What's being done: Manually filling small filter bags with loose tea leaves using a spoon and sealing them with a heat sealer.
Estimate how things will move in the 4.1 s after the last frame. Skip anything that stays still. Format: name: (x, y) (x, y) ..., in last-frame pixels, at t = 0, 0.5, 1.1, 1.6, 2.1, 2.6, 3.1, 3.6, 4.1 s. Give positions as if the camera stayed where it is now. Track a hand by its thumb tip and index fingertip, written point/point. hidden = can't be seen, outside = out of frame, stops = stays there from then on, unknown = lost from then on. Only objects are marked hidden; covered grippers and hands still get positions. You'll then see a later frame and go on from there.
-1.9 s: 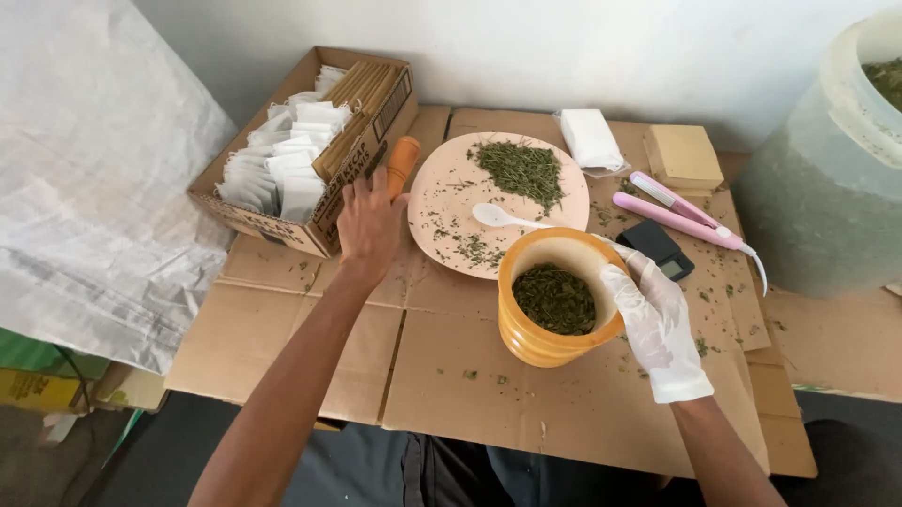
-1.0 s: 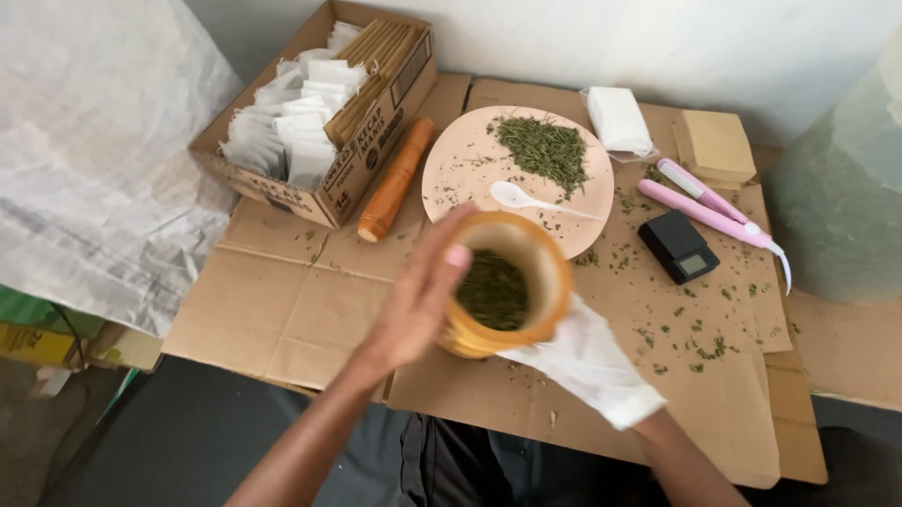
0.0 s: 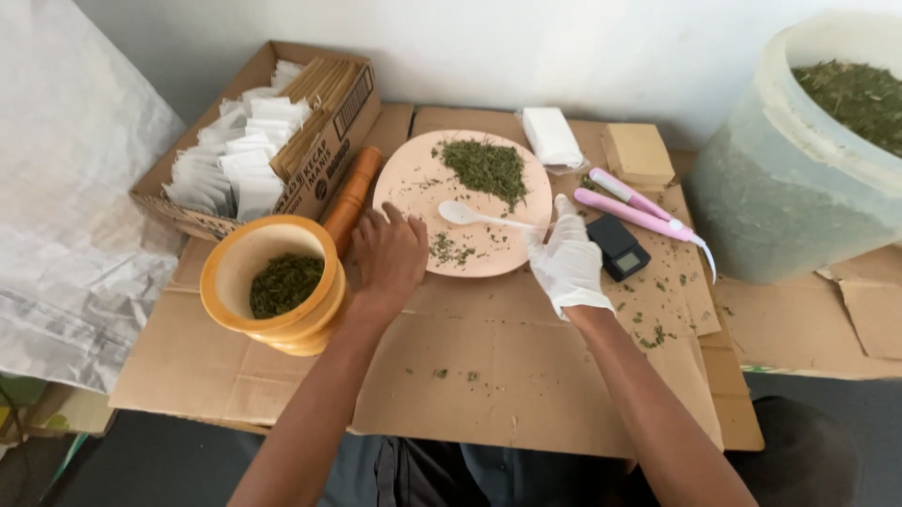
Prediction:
yellow wooden mortar: (275, 284) (275, 284) (275, 284) (256, 288) (442, 219) (447, 223) (437, 215) (435, 228) (432, 243)
pale pink plate: (462, 203) (467, 266) (476, 298) stops
white plastic spoon: (481, 218) (481, 218) (481, 218) (481, 218) (481, 218) (481, 218) (522, 274) (496, 214) (459, 225)
left hand: (414, 218)/(388, 208) (405, 295)/(379, 269) (299, 242)/(276, 222) (150, 259)/(189, 222) (427, 205)/(394, 143) (466, 287)/(396, 175) (456, 278)/(389, 172) (453, 294)/(403, 187) (452, 303)/(420, 200)
right hand: (532, 222)/(558, 197) (534, 308)/(569, 270) (362, 289)/(382, 235) (295, 262)/(319, 271) (483, 206)/(479, 211) (521, 222)/(501, 212) (551, 304)/(550, 299) (532, 264)/(522, 236) (495, 259)/(478, 236)

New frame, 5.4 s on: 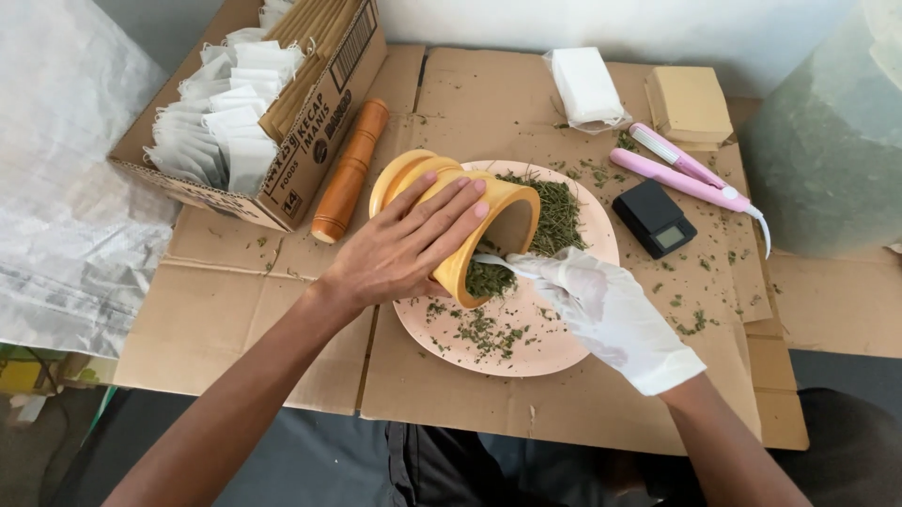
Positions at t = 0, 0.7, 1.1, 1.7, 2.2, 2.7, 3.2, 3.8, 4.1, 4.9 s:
white plastic spoon: (505, 263) (528, 243) (520, 259) (524, 240) (517, 277) (502, 279) (492, 273) (494, 282) (515, 260) (494, 286)
left hand: (467, 299)/(486, 205) (452, 291)/(487, 213) (471, 295)/(485, 219) (473, 295)/(488, 215) (468, 285)/(480, 212) (468, 290)/(486, 214) (466, 285)/(488, 219) (457, 289)/(485, 219) (458, 286)/(483, 223) (434, 290)/(463, 226)
right hand: (543, 296)/(515, 265) (565, 270)/(533, 252) (558, 306)/(526, 263) (555, 282)/(523, 243) (562, 319)/(526, 284) (539, 311)/(513, 294) (514, 300)/(482, 266) (522, 302)/(505, 321) (547, 297)/(519, 266) (534, 310)/(492, 284)

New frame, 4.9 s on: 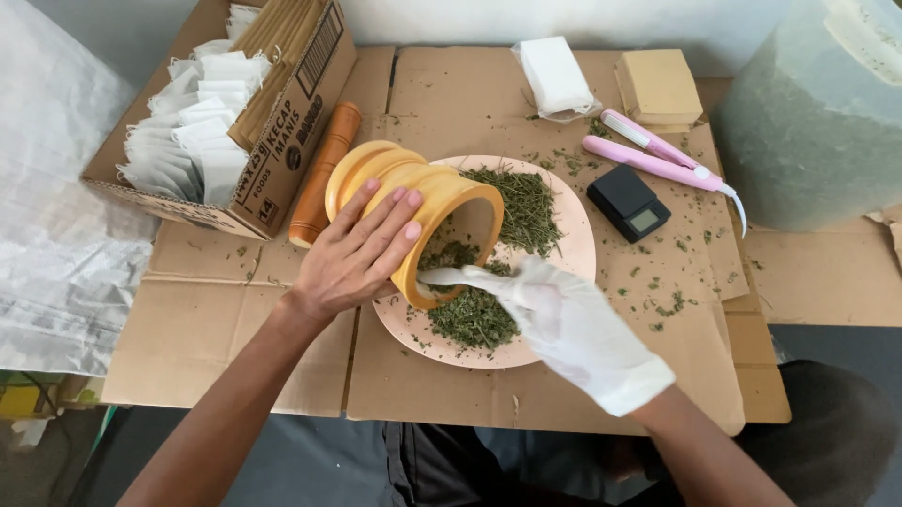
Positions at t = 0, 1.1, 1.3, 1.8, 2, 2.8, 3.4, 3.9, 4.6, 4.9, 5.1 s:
yellow wooden mortar: (419, 220) (414, 221) (415, 220) (418, 218) (416, 216) (331, 200) (210, 261) stops
white plastic spoon: (465, 277) (508, 286) (480, 246) (464, 274) (503, 282) (533, 248) (522, 266) (532, 265) (559, 254) (518, 263) (492, 249)
left hand: (402, 284)/(424, 220) (406, 280)/(425, 216) (409, 282)/(428, 219) (412, 282)/(424, 213) (419, 275)/(419, 206) (398, 249)/(239, 186) (283, 279)/(123, 287) (405, 231)/(395, 197) (408, 176)/(412, 171) stops
right hand: (502, 298)/(460, 275) (553, 315)/(515, 287) (521, 280)/(484, 238) (510, 296)/(466, 268) (552, 305)/(498, 278) (561, 282)/(543, 256) (548, 291)/(521, 265) (555, 296)/(529, 258) (574, 245)/(568, 247) (518, 261)/(512, 260) (490, 251)/(487, 247)

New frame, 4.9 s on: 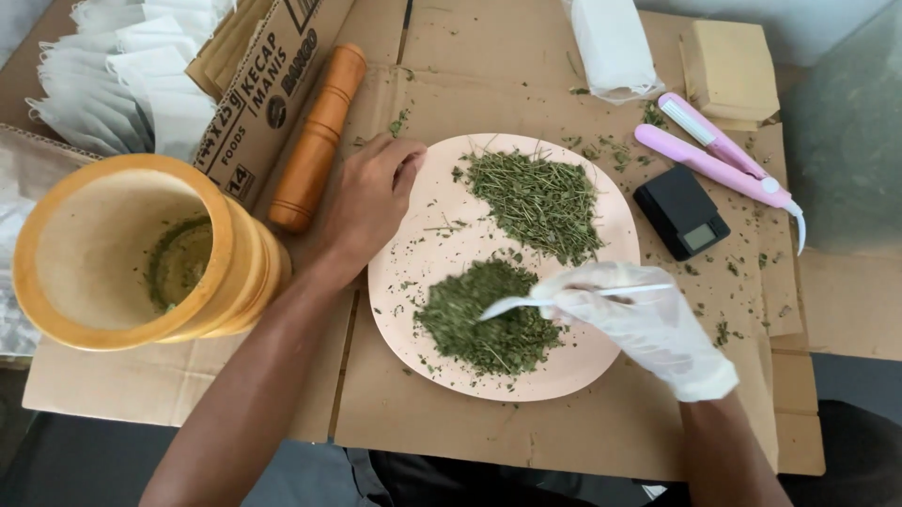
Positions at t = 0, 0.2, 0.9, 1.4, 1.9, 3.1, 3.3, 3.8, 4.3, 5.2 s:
white plastic spoon: (557, 299) (529, 282) (532, 286) (571, 310) (565, 319) (513, 326) (565, 286) (565, 244) (520, 274) (511, 275)
right hand: (558, 298)/(548, 292) (529, 286)/(522, 275) (541, 287)/(531, 281) (569, 271)/(577, 312) (570, 280)/(561, 319) (520, 377)/(496, 347) (558, 346)/(548, 301) (549, 289)/(546, 241) (511, 312)/(499, 270) (520, 324)/(494, 278)

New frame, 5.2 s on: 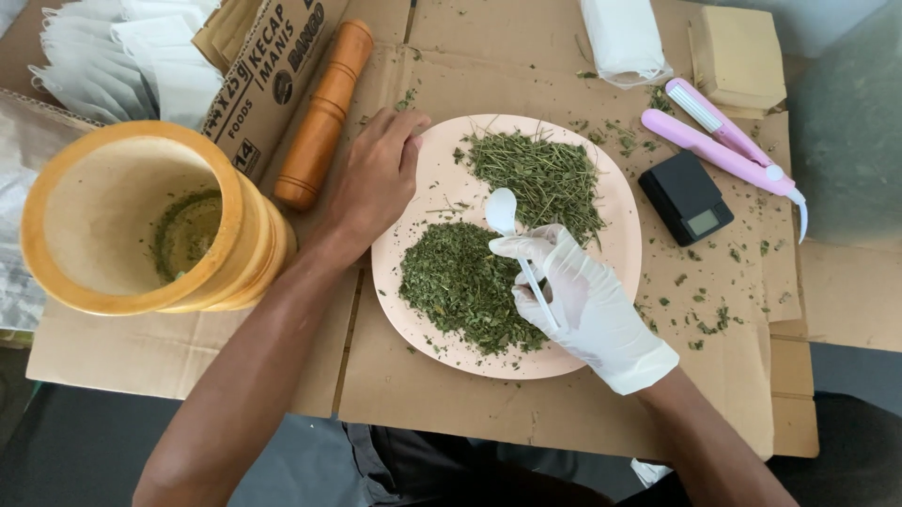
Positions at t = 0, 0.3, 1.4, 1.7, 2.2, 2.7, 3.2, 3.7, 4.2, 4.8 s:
white plastic spoon: (517, 251) (541, 236) (607, 218) (584, 221) (591, 210) (530, 194) (526, 170) (583, 211) (636, 223) (602, 249)
right hand: (524, 300)/(500, 253) (531, 274)/(520, 231) (608, 209)/(592, 217) (588, 221)/(571, 220) (592, 210)/(580, 205) (540, 194)/(516, 186) (525, 183)/(509, 162) (579, 213)/(565, 210) (645, 220)/(625, 209) (610, 257)/(591, 243)

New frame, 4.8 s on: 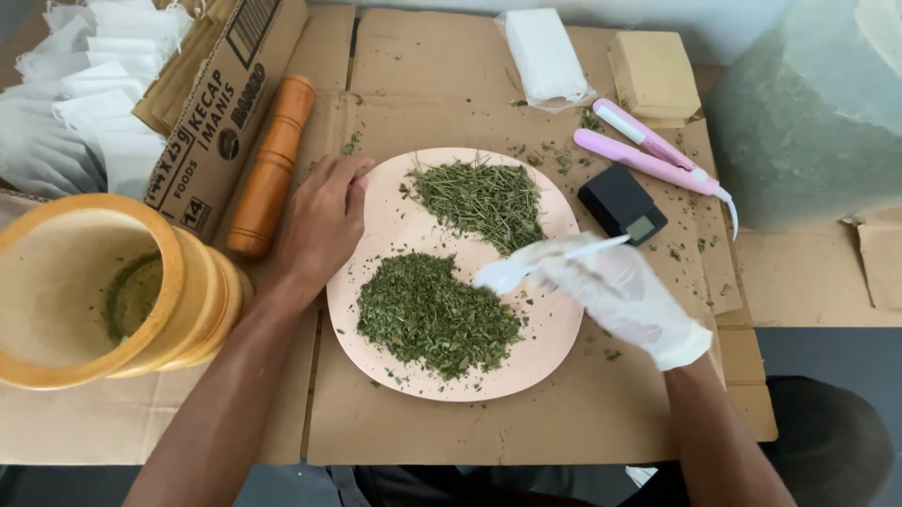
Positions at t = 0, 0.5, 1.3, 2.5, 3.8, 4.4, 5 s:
white plastic spoon: (540, 263) (503, 287) (469, 264) (545, 262) (524, 280) (531, 258) (543, 237)
right hand: (547, 270)/(530, 258) (509, 284)/(489, 287) (476, 263)/(446, 266) (552, 256)/(530, 251) (523, 271)/(504, 274) (530, 255)/(516, 250) (551, 250)/(530, 233)

